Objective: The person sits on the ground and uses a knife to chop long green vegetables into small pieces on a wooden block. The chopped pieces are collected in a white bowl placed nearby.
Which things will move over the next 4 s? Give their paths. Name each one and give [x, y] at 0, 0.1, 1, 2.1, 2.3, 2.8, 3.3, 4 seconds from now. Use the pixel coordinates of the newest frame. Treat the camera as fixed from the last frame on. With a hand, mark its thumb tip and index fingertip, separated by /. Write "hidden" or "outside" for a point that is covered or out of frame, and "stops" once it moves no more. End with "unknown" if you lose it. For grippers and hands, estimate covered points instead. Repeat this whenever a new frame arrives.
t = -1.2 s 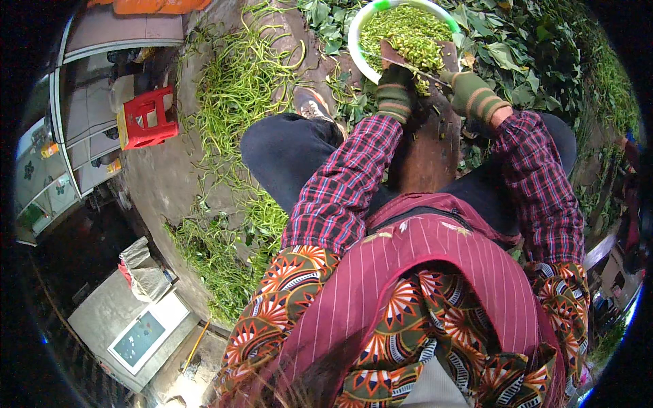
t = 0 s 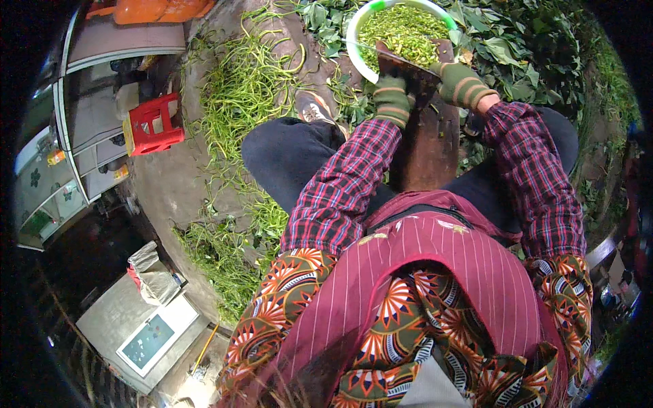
large kitchen knife: [412, 71] [408, 54] [400, 71] [413, 73] [407, 71] [407, 80] [400, 73] [402, 57]
bunch of long green vegetables: [418, 83] [417, 83] hidden hidden hidden [411, 87] [408, 82] [404, 75]
left hand: [406, 94]/[401, 86] [411, 91]/[405, 82] [397, 91]/[395, 85] [406, 88]/[400, 80] [405, 90]/[397, 80] [404, 88]/[403, 79] [402, 92]/[398, 84] [408, 92]/[386, 63]
right hand: [443, 84]/[437, 74] [450, 81]/[440, 68] [438, 93]/[434, 81] [450, 99]/[442, 89] [443, 90]/[434, 81] [442, 100]/[440, 89] [436, 89]/[426, 80] [438, 79]/[432, 72]

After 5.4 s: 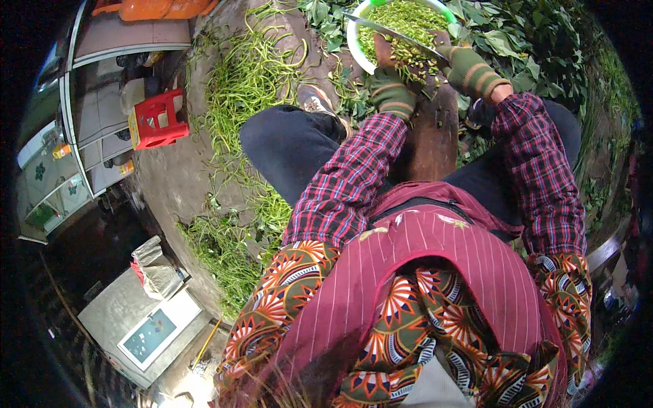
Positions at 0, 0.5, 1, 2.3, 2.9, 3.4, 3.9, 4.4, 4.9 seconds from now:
large kitchen knife: [406, 40] [413, 62] [413, 75] [408, 75] [410, 74] [404, 55] [401, 82] stops
bunch of long green vegetables: [410, 75] [404, 71] hidden [402, 77] [405, 80] [397, 79] [397, 83] [396, 86] hidden
left hand: [403, 81]/[391, 67] [408, 78]/[396, 67] [406, 82]/[400, 76] [403, 87]/[397, 80] [404, 82]/[400, 80] [390, 85]/[383, 74] [394, 96]/[389, 83] [388, 98]/[384, 85] [394, 100]/[386, 92]
right hand: [445, 67]/[438, 56] [451, 84]/[442, 72] [453, 97]/[445, 83] [449, 100]/[445, 86] [448, 97]/[441, 86] [443, 79]/[439, 74] [446, 101]/[440, 92] [439, 93]/[435, 85] [440, 94]/[439, 90]

